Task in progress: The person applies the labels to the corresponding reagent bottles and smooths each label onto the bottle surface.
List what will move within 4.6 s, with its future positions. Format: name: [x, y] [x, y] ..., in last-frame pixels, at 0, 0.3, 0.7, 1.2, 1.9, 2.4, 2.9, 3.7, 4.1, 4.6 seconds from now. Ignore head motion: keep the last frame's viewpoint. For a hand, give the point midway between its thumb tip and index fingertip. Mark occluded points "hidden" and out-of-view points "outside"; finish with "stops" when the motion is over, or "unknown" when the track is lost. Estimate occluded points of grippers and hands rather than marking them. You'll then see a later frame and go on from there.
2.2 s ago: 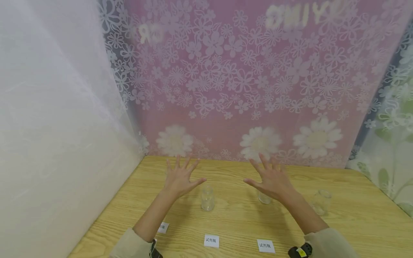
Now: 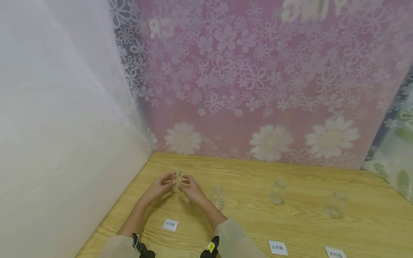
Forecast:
small clear glass bottle: [177, 181] [176, 186] [175, 191] [176, 194] [177, 199] stops
left hand: [180, 177] [179, 181] [178, 185] [179, 189] [180, 194] [177, 194] [172, 216] [174, 222] stops
right hand: [185, 180] [185, 184] [185, 187] [185, 189] [186, 194] [189, 197] [179, 221] [180, 224] [181, 224] [182, 220]

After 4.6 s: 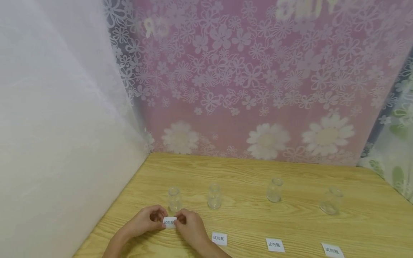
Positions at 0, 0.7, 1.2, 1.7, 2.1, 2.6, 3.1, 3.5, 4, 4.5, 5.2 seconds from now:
left hand: [171, 221] [172, 216] [172, 218] [173, 219] [172, 219] [172, 218] [166, 213] [162, 210] [163, 214] [165, 218] [166, 217]

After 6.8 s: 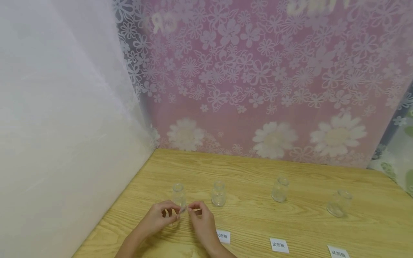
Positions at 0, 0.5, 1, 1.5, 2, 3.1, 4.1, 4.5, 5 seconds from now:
white printed label: [183, 211] [182, 209] [180, 207] [178, 205] stops
left hand: [186, 213] [183, 208] [179, 206] [177, 203] [177, 202] [177, 200] [178, 194] stops
right hand: [192, 206] [192, 207] [190, 205] [188, 205] [188, 203] [189, 201] [183, 196] stops

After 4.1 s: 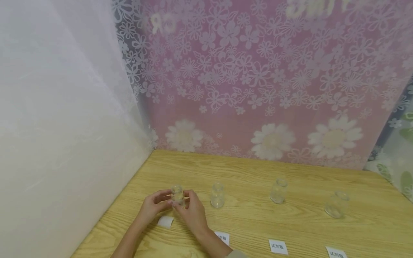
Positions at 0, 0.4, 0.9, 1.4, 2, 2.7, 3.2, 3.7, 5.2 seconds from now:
left hand: [176, 196] [176, 196] [176, 197] [177, 197] [177, 198] [176, 197] [176, 197] [176, 197] [171, 189]
right hand: [182, 198] [184, 197] [184, 198] [184, 199] [187, 199] [186, 197] [184, 199] [186, 197] [195, 191]

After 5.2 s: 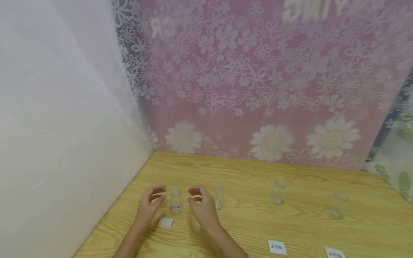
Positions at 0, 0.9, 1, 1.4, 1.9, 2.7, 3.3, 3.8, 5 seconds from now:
small clear glass bottle: [218, 196] [217, 196] [217, 196] [216, 199] [214, 203] stops
white printed label: [223, 239] [223, 239] [223, 239] [223, 239] [223, 239] [223, 239] [221, 238] [213, 237] [208, 235]
left hand: [171, 191] [216, 191] [218, 192] [217, 194] [216, 198] [212, 202] [222, 238] [215, 236] [210, 235]
right hand: [194, 192] [226, 191] [225, 192] [223, 194] [221, 198] [226, 203] [229, 239] [222, 237] [218, 235]

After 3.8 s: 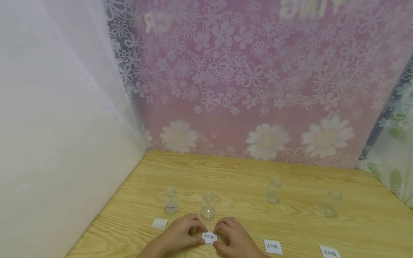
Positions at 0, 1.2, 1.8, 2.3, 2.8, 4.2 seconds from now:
left hand: [211, 236] [206, 235] [206, 233] [206, 226] [207, 228] [210, 231]
right hand: [218, 237] [213, 236] [213, 231] [215, 225] [216, 223] [210, 232]

